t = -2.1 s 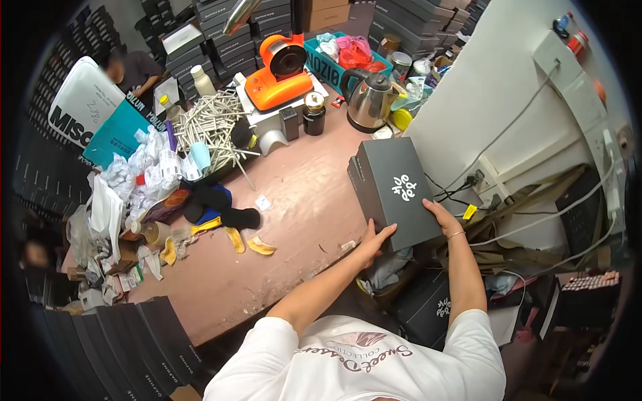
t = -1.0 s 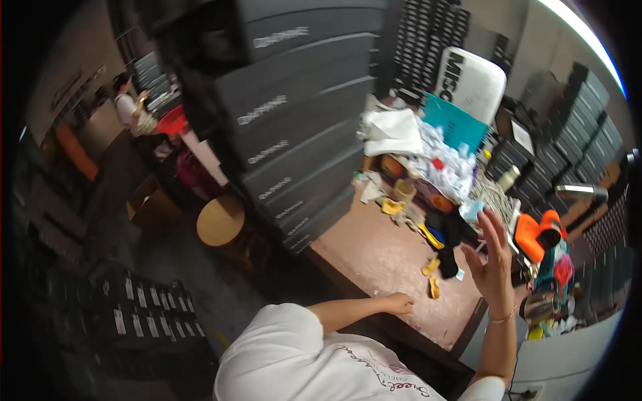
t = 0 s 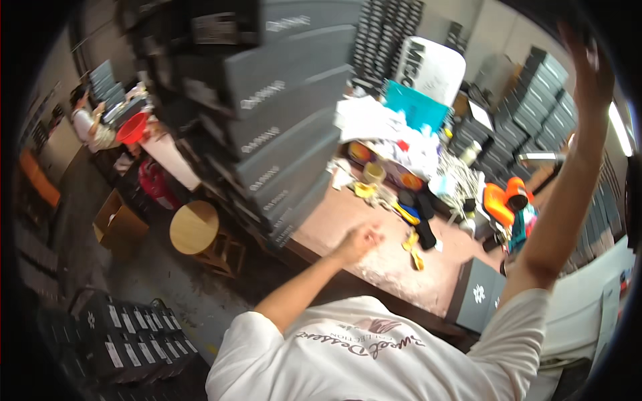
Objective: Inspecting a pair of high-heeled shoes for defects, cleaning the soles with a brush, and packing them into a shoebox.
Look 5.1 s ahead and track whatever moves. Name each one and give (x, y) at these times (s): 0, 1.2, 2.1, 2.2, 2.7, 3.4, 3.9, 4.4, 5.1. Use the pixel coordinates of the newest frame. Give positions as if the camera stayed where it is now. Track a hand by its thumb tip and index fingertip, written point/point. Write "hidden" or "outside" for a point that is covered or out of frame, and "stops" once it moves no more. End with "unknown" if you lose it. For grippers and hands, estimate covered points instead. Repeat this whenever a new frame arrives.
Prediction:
teal high-heeled shoe: hidden (390, 242) (397, 245) (387, 250) (369, 248) (368, 241) (367, 244) (358, 251) (365, 243)
white tissue paper sheet: hidden (380, 233) (341, 224) (332, 215) stops
white cardboard shoe insert: hidden hidden (386, 232) (386, 232) (367, 253) (373, 238) (364, 240) (355, 237) (364, 230)
crumpled white paper wad: hidden hidden (381, 218) (381, 218) (381, 218) (381, 218) (381, 218) (380, 223) (379, 231)
left hand: (378, 240)/(378, 222) (327, 234)/(328, 209) (359, 200)/(359, 198) (377, 204)/(377, 215) (363, 228)/(376, 245) (357, 223)/(375, 239) (357, 229)/(369, 245) (351, 235)/(364, 252) (358, 228)/(370, 240)

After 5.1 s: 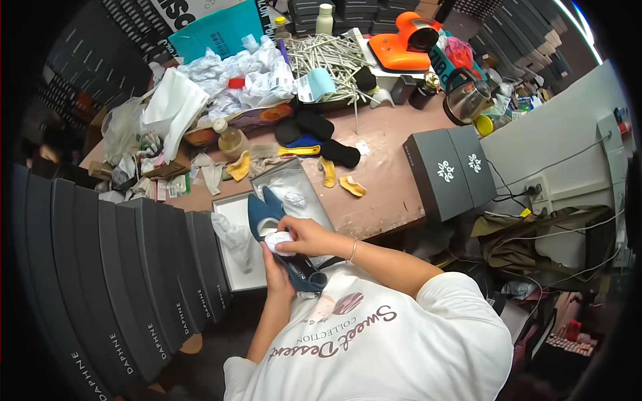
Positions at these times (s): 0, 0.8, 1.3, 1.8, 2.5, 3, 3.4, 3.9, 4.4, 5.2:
teal high-heeled shoe: (282, 246) (280, 248) (286, 241) (290, 242) (255, 238) (279, 251) (266, 242) (301, 238) (296, 242) (296, 274)
yellow brush: (298, 151) (298, 151) (298, 151) (298, 151) (298, 151) (298, 151) (298, 151) (298, 151) (292, 157) (283, 165)
crumpled white paper wad: (279, 242) (284, 243) (290, 249) (276, 225) (247, 213) (267, 230) hidden hidden hidden hidden
left hand: (261, 243)/(285, 232) (268, 242)/(286, 237) (273, 235)/(296, 232) (272, 237)/(296, 237) (242, 226)/(264, 229) (267, 237)/(293, 242) (240, 217)/(272, 216) (264, 227)/(313, 211) (269, 232)/(301, 216) (270, 255)/(304, 249)
right hand: (280, 250)/(284, 234) (281, 252)/(290, 237) (301, 257)/(289, 243) (287, 233)/(288, 222) (248, 227)/(245, 191) (263, 226)/(263, 198) (281, 218)/(272, 197) (343, 164)/(340, 143) (288, 157)/(288, 156) (291, 163)/(290, 158)

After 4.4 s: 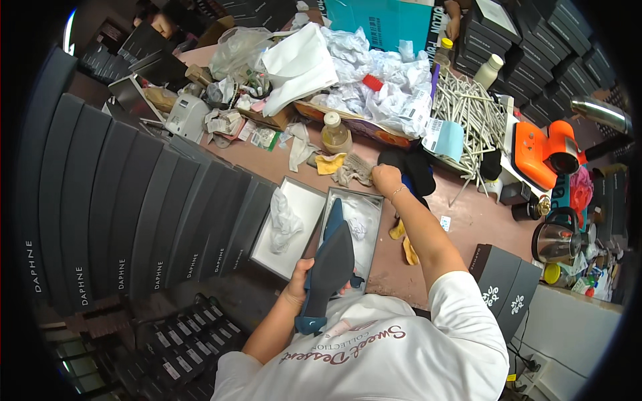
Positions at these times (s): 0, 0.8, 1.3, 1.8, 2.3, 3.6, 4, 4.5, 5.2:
teal high-heeled shoe: (327, 276) (306, 297) (307, 282) (334, 278) (315, 276) (287, 258) (287, 264) (290, 262) (285, 219)
teal high-heeled shoe: (334, 221) (334, 221) (334, 221) (334, 221) (334, 221) (334, 221) (334, 221) (334, 221) (335, 239)
yellow brush: (380, 182) (368, 181) (395, 187) (327, 301) (348, 258) (410, 257) (417, 247) stops
crumpled white paper wad: (358, 227) (358, 227) (358, 227) (358, 227) (358, 227) (358, 227) (358, 227) (356, 228) (338, 261)
left hand: (310, 255)/(349, 253) (299, 267)/(331, 278) (301, 252)/(335, 260) (318, 247)/(347, 261) (306, 233)/(339, 249) (271, 227)/(306, 234) (281, 258)/(307, 262) (291, 260)/(315, 255) (327, 252)/(334, 251)
right hand: (377, 177)/(377, 175) (376, 185)/(378, 179) (402, 204)/(401, 183) (375, 293)/(369, 277) (376, 275)/(373, 258) (405, 281)/(409, 267) (382, 252)/(386, 240) (355, 232)/(355, 213) (333, 265)/(339, 255)

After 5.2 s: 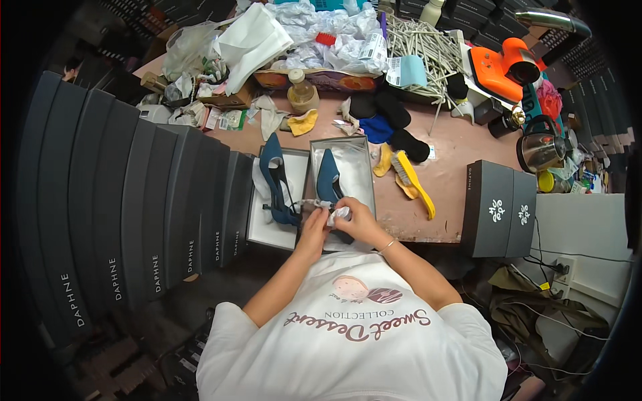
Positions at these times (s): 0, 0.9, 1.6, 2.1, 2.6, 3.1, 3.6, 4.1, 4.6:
teal high-heeled shoe: (330, 192) (323, 204) (309, 202) (321, 222) (328, 229) (321, 233) (327, 227) (305, 221) (290, 186)
yellow brush: (412, 182) (412, 182) (408, 173) (401, 168) (396, 147) (339, 194) (338, 132) (372, 214) (347, 236)
crumpled white paper wad: (340, 215) hidden (352, 171) stops
left hand: (326, 208)/(332, 207) (332, 228)/(330, 211) (297, 189)/(306, 188) (337, 228)/(338, 247) (336, 233)/(339, 268) (335, 246)/(342, 267) (336, 245)/(347, 268) (319, 205)/(341, 197) (293, 158)/(314, 145)
right hand: (336, 218)/(339, 207) (338, 209)/(337, 202) (413, 187)/(422, 166) (404, 200)/(406, 176) (399, 195)/(391, 167) (358, 224)/(353, 194) (349, 153)/(348, 133) (398, 235)/(392, 211) (370, 253)/(362, 232)

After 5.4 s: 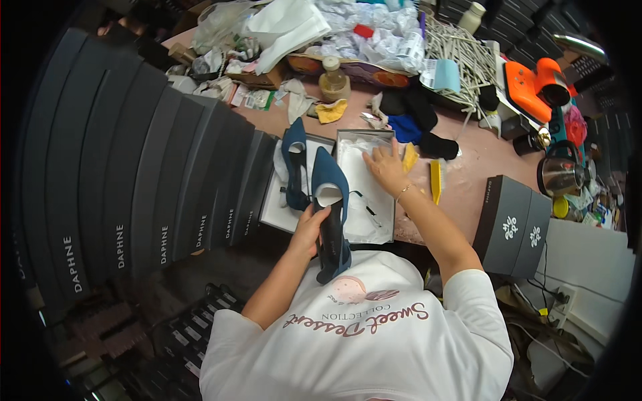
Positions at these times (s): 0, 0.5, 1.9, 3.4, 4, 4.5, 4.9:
teal high-heeled shoe: (330, 211) (343, 207) (330, 218) (368, 190) stops
crumpled white paper wad: (375, 160) hidden (330, 192) (373, 175) stops
left hand: (327, 206)/(329, 201) (342, 214)/(335, 191) (326, 226)/(320, 204) (378, 202)/(377, 184) (355, 206)/(369, 210) (361, 246)/(361, 245) (346, 235)/(351, 223)
right hand: (374, 165)/(369, 156) (342, 201)/(340, 191) (337, 189)/(337, 160) (408, 213)/(407, 209) (366, 215)/(359, 202) (369, 251)/(370, 242) (385, 248)/(383, 247)

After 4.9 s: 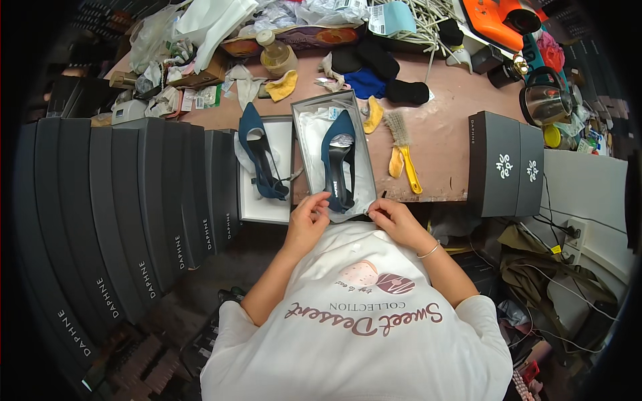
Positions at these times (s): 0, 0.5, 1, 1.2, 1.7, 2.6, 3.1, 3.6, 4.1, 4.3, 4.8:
teal high-heeled shoe: (339, 161) (339, 161) (339, 161) (339, 161) (339, 161) (339, 161) (339, 161) (339, 161) (339, 161) (333, 157) (321, 139)
left hand: (328, 212)/(330, 198) (342, 224)/(343, 218) (347, 224)/(349, 220) (348, 225)/(349, 221) (339, 222)/(339, 215) (334, 210)/(336, 202) (335, 209)/(335, 202) (318, 192)/(319, 191) (297, 184)/(298, 185) (304, 179)/(308, 178) (309, 181)/(328, 178)
right hand: (373, 216)/(370, 215) (360, 219)/(359, 216) (353, 225)/(353, 214) (350, 228)/(350, 204) (351, 226)/(353, 224) (342, 209)/(348, 191) (341, 211)/(348, 193) (382, 201)/(376, 192) (347, 208)/(351, 177) (332, 208)/(341, 174) (334, 212)/(339, 199)

